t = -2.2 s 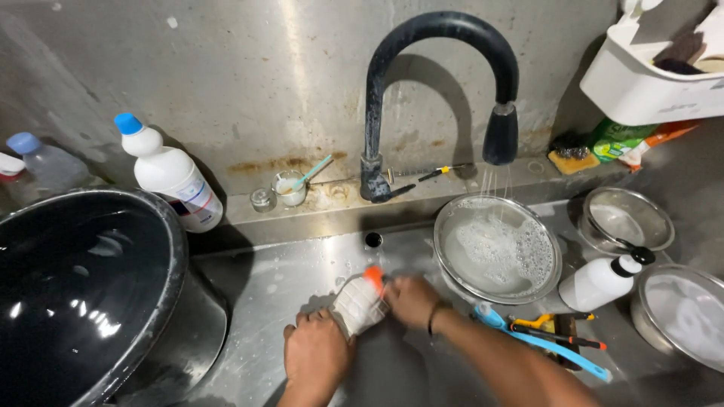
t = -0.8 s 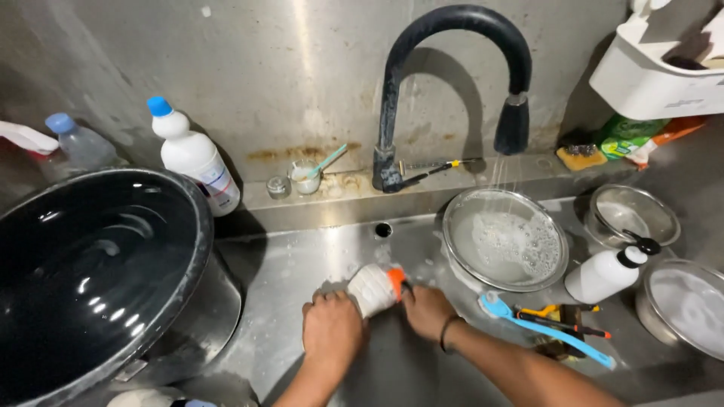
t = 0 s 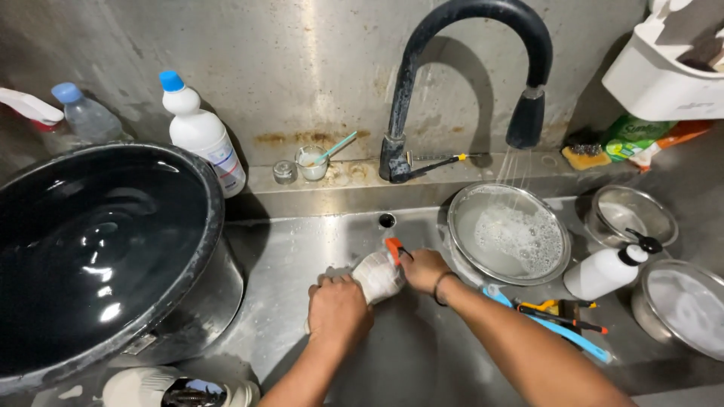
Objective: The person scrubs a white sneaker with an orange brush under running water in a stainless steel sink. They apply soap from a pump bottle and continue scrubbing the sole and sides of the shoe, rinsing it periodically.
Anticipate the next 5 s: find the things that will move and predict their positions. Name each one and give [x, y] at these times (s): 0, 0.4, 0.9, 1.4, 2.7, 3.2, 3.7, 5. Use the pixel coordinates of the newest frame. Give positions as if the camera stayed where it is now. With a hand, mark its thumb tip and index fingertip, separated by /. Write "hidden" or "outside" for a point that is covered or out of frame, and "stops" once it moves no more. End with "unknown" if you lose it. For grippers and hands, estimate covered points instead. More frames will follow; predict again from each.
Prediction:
white sneaker: [362, 288] [363, 287] [362, 288] [361, 287] [363, 289] [366, 298] [356, 307] [358, 316]
orange scrub brush: [398, 251] [382, 256] [409, 259] [410, 289] [419, 271] [488, 231] [416, 277] [399, 272]
left hand: [368, 307]/[348, 289] [369, 307]/[349, 291] [365, 304]/[347, 287] [365, 303]/[344, 283] [369, 307]/[348, 274] [385, 334]/[384, 268] [395, 327]/[372, 273] [395, 320]/[370, 282]
right hand: [401, 253]/[411, 275] [384, 265]/[393, 282] [414, 262]/[423, 282] [416, 293]/[426, 315] [427, 275]/[434, 293] [498, 244]/[487, 228] [426, 281]/[416, 266] [408, 287]/[398, 267]

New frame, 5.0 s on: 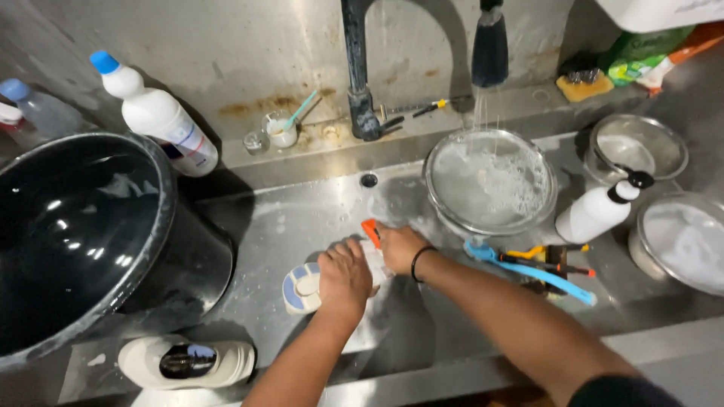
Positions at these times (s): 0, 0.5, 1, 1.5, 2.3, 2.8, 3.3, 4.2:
orange scrub brush: [376, 234] [400, 275] [384, 250] [377, 236] [406, 264] [402, 245] [395, 251] [369, 241]
left hand: [374, 280]/[348, 245] [362, 262]/[350, 249] [356, 261]/[350, 252] [374, 290]/[347, 253] [361, 259]/[350, 249] stops
right hand: [384, 248]/[376, 229] [417, 295]/[400, 262] [399, 268]/[381, 244] [383, 246]/[372, 232] [418, 266]/[401, 253] [408, 248]/[397, 236] [417, 272]/[396, 244] [377, 253]/[371, 240]

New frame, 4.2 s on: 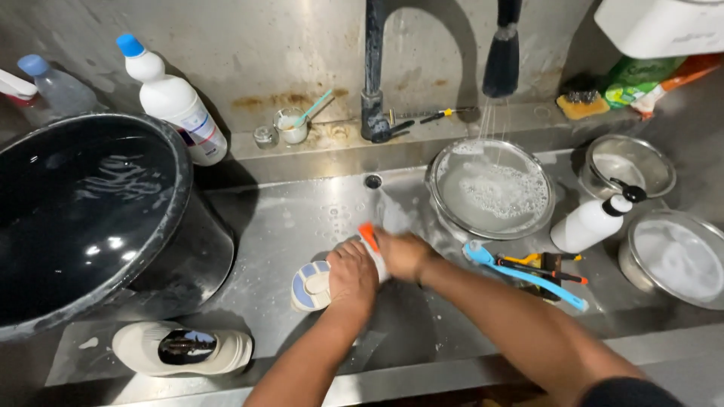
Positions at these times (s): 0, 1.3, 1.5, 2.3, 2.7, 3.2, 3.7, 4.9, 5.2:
orange scrub brush: [372, 237] [391, 268] [378, 241] [391, 270] [443, 204] [380, 259] [362, 231] [368, 260] [355, 246]
left hand: [361, 257]/[354, 251] [361, 251]/[354, 247] [358, 253]/[353, 250] [363, 257]/[352, 253] [362, 294]/[343, 250] [360, 286]/[340, 258] [362, 286]/[339, 257] [362, 285]/[334, 259] [360, 285]/[336, 263]
right hand: [380, 249]/[374, 237] [412, 285]/[392, 260] [384, 261]/[375, 233] [413, 283]/[392, 261] [445, 217]/[440, 216] [399, 271]/[376, 248] [367, 235]/[363, 230] [374, 268]/[367, 256] [368, 267]/[352, 241]

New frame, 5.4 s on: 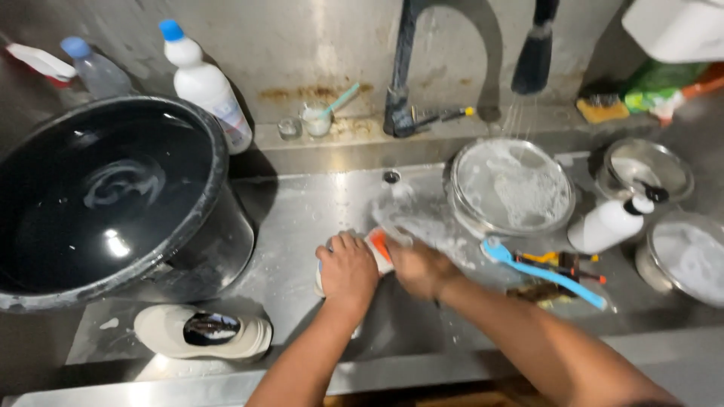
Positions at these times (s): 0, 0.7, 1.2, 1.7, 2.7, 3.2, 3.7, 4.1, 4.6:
white sneaker: [364, 257] [365, 251] [367, 255] [367, 252] [367, 259] [365, 257] [368, 246] [367, 244] [364, 240]
orange scrub brush: [384, 246] [391, 251] [372, 223] [400, 257] [393, 260] [369, 223] [393, 254] [391, 250] [358, 220]
left hand: [364, 250]/[356, 251] [372, 254]/[356, 246] [375, 260]/[354, 247] [377, 268]/[353, 247] [368, 283]/[344, 242] [371, 276]/[344, 239] [369, 272]/[341, 231] [367, 271]/[341, 233] [363, 267]/[337, 220]
right hand: [398, 251]/[381, 230] [406, 263]/[391, 231] [385, 241]/[372, 223] [425, 271]/[396, 253] [407, 271]/[398, 261] [376, 230]/[368, 225] [409, 265]/[390, 244] [410, 263]/[389, 242] [377, 235]/[356, 210]

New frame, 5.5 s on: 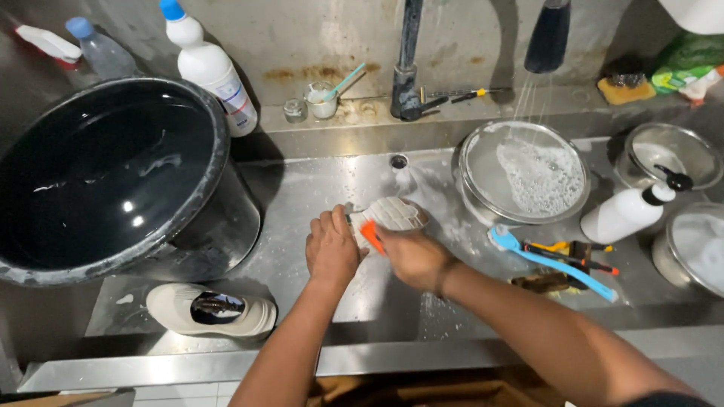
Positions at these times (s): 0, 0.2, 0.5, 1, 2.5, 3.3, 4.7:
white sneaker: [368, 227] [367, 232] [371, 236] [371, 231] [361, 257] [366, 244] [313, 255]
orange scrub brush: [376, 237] [361, 204] [369, 215] [366, 218] [489, 165] [419, 188] [396, 200]
left hand: [363, 253]/[338, 210] [367, 259]/[347, 216] [368, 261]/[354, 220] [364, 259]/[344, 219] [371, 275]/[360, 235] [384, 265]/[376, 222] [340, 274]/[319, 245]
right hand: [375, 242]/[367, 226] [366, 214]/[354, 192] [386, 229]/[368, 205] [382, 241]/[368, 212] [489, 179]/[490, 164] [412, 210]/[409, 207] [409, 192]/[418, 199]

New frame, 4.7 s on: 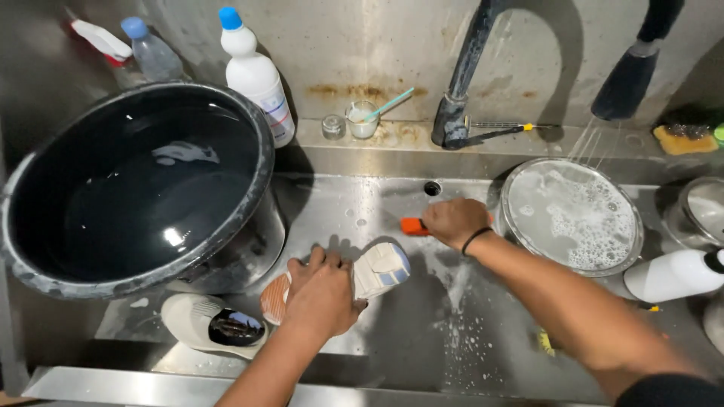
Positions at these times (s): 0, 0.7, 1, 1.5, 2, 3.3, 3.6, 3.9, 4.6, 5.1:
white sneaker: [337, 282] [336, 280] [337, 280] [331, 279] [332, 277] [352, 276] [352, 279] [352, 278] [367, 278] [359, 269]
orange scrub brush: [423, 226] [394, 272] [404, 265] [439, 282] hidden [554, 224] [407, 275] [406, 266] [402, 247] [411, 256]
left hand: [364, 305]/[343, 271] [368, 297]/[351, 265] [367, 295]/[350, 265] [357, 298]/[341, 264] [358, 295]/[345, 263] [380, 299]/[363, 258] [379, 300]/[366, 263] [380, 294]/[364, 261] [392, 293]/[376, 264] [385, 277]/[372, 255]
right hand: [438, 220]/[447, 228] [399, 251]/[417, 267] [418, 248]/[421, 257] [446, 264]/[457, 277] [387, 250]/[384, 245] [573, 216]/[576, 234] [420, 269]/[424, 269] [423, 261]/[426, 265] [413, 268]/[408, 243] [425, 269]/[415, 255]

